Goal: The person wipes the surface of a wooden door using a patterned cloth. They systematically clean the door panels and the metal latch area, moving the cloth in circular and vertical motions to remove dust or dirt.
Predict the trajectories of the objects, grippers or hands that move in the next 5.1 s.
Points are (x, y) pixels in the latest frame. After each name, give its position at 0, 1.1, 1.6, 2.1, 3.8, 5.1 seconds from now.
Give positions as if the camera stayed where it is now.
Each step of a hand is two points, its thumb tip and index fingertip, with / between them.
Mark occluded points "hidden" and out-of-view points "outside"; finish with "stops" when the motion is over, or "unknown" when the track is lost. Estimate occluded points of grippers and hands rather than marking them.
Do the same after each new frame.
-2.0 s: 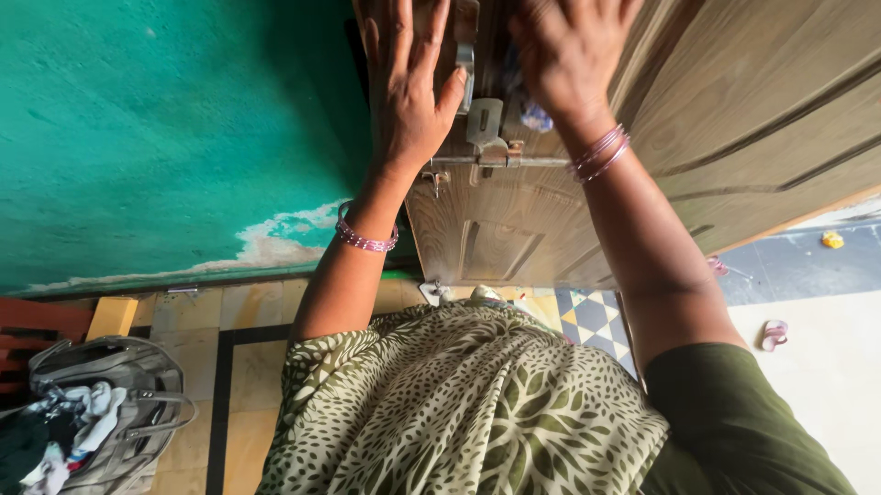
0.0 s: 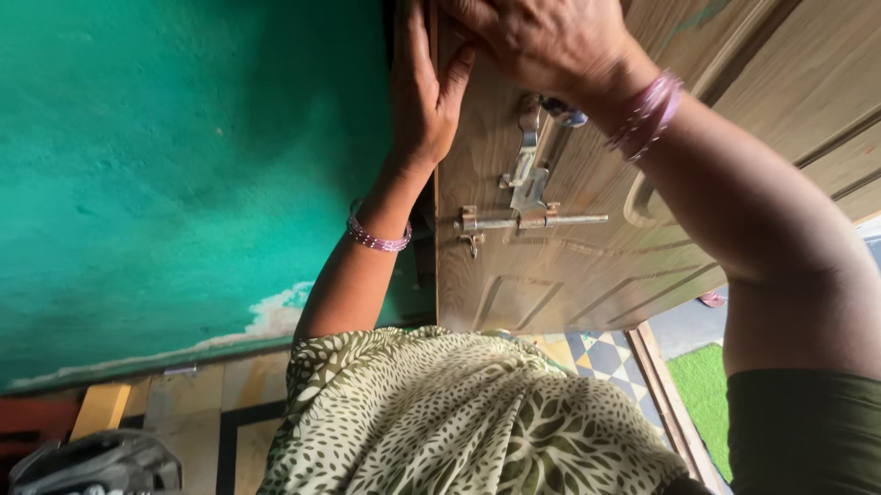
purple and blue patterned cloth: hidden hidden hidden outside (501, 223) (612, 242)
left hand: (467, 52)/outside outside outside (447, 5)/outside (468, 228)/(463, 189) (497, 239)/(494, 191)

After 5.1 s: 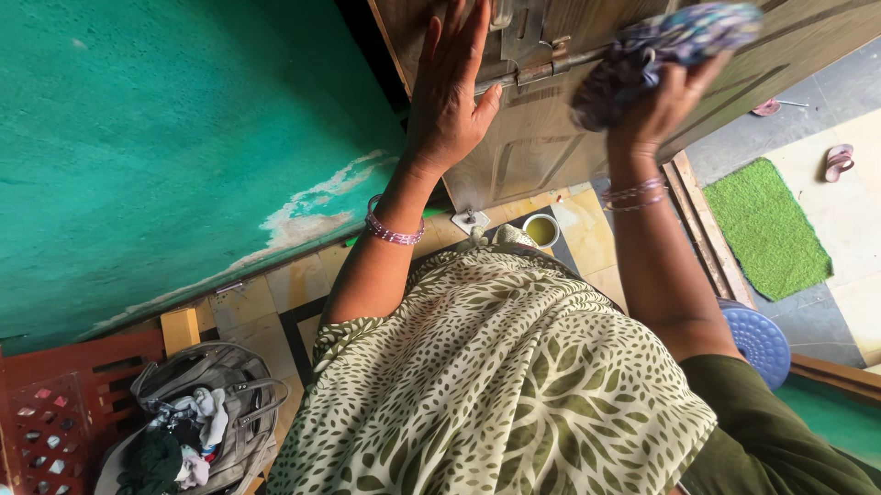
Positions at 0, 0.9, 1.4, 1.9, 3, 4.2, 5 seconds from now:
purple and blue patterned cloth: (658, 55) (422, 29) (403, 59) (386, 88) (532, 53) (669, 49) (625, 44)
left hand: (498, 83)/(479, 7) (388, 87)/(339, 28) (365, 47)/outside (344, 60)/(313, 16) (475, 122)/(449, 73) (514, 137)/(507, 89) (513, 137)/(511, 90)
right hand: (668, 68)/(730, 41) (405, 89)/(387, 41) unknown

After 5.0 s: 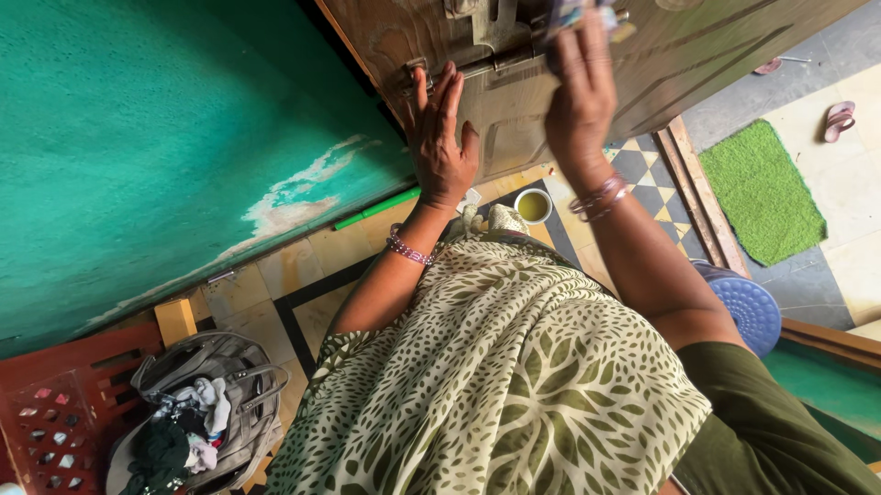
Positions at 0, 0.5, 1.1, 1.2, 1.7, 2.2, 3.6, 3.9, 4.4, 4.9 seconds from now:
purple and blue patterned cloth: (578, 16) (520, 77) (517, 78) (496, 87) (466, 101) (463, 119) (377, 66) (396, 28) (401, 39) (433, 5)
left hand: (466, 123)/(456, 74) (463, 125)/(441, 72) (463, 128)/(445, 75) (453, 129)/(428, 82) (436, 139)/(395, 96) (466, 147)/(434, 99) (383, 78)/(313, 40) (392, 16)/outside (382, 54)/(341, 8) (403, 9)/outside
right hand: (568, 75)/(550, 32) (520, 114)/(498, 96) (483, 126)/(504, 74) (485, 134)/(473, 101) (477, 129)/(453, 108) (466, 139)/(457, 117) (462, 102)/(428, 80) (463, 103)/(429, 80) (464, 99)/(432, 76) (467, 97)/(435, 72)

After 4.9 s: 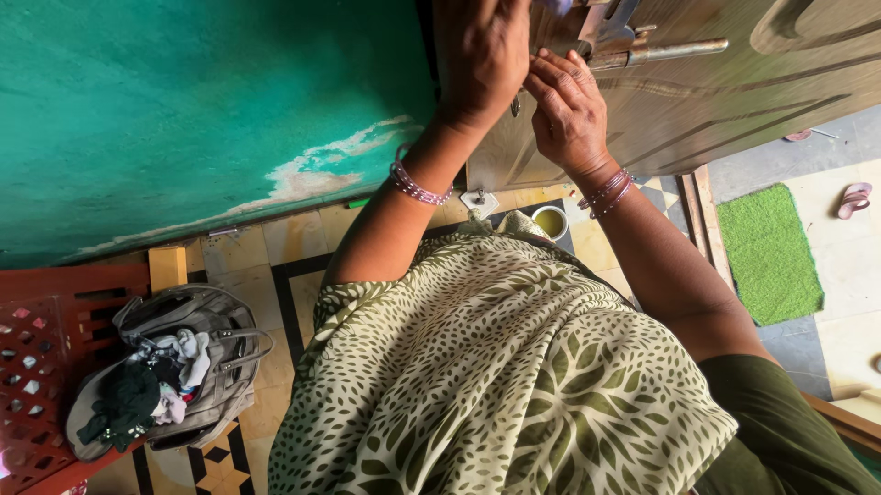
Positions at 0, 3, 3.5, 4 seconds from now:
purple and blue patterned cloth: (551, 5) (737, 52) (725, 67) (755, 117)
left hand: (520, 4)/outside (632, 121)/(671, 62) (641, 136)/(689, 93) (632, 161)/(676, 126)
right hand: (546, 103)/(524, 72) (804, 37)/(784, 59) (692, 73)/(753, 65) (785, 97)/(813, 86)

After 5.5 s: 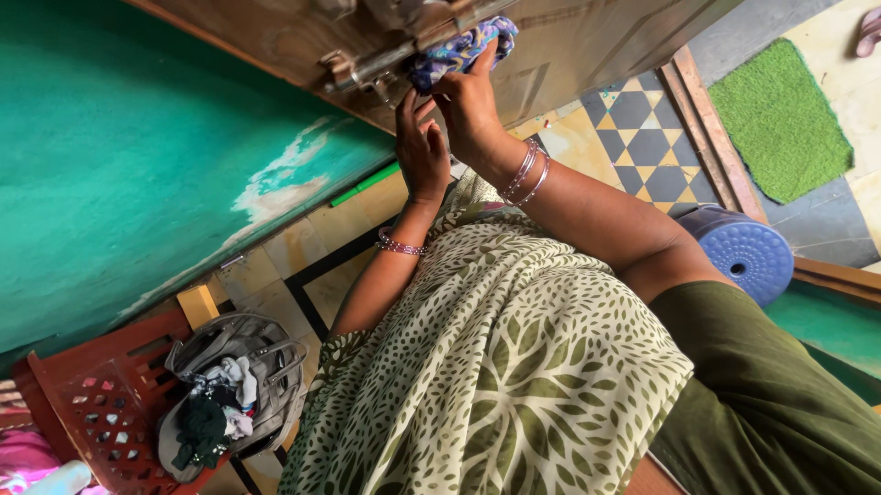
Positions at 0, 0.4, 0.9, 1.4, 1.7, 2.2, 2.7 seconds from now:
purple and blue patterned cloth: (461, 52) (467, 51) (433, 45) (384, 91) (411, 79) (510, 32) (465, 25)
left hand: (433, 117)/(414, 86) (443, 127)/(425, 79) (428, 118)/(390, 85) (377, 111)/(344, 87) (404, 111)/(382, 87) (482, 114)/(479, 59) (429, 88)/(407, 35)
right hand: (444, 77)/(491, 36) (464, 58)/(472, 56) (433, 66)/(454, 59) (389, 125)/(394, 111) (427, 96)/(428, 85) (535, 31)/(537, 12) (476, 58)/(479, 25)

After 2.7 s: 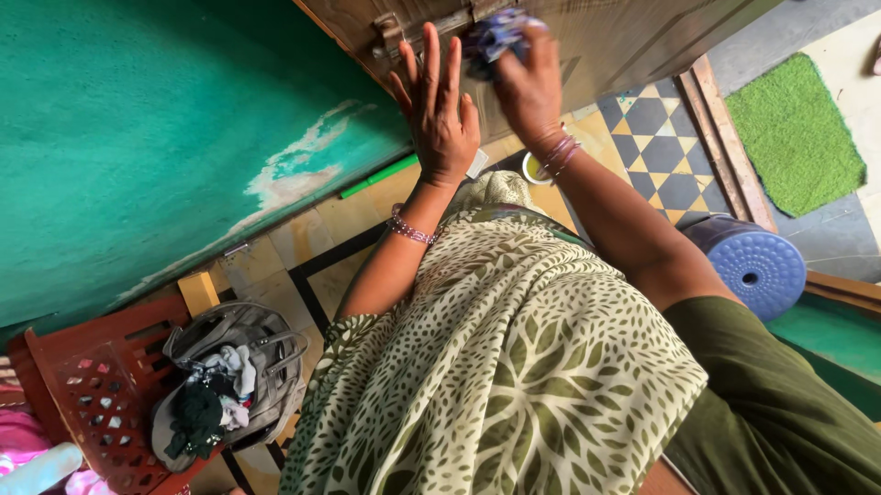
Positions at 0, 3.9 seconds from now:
purple and blue patterned cloth: (498, 39) outside
left hand: (464, 97)/(452, 44) outside
right hand: (506, 71)/(514, 39) outside

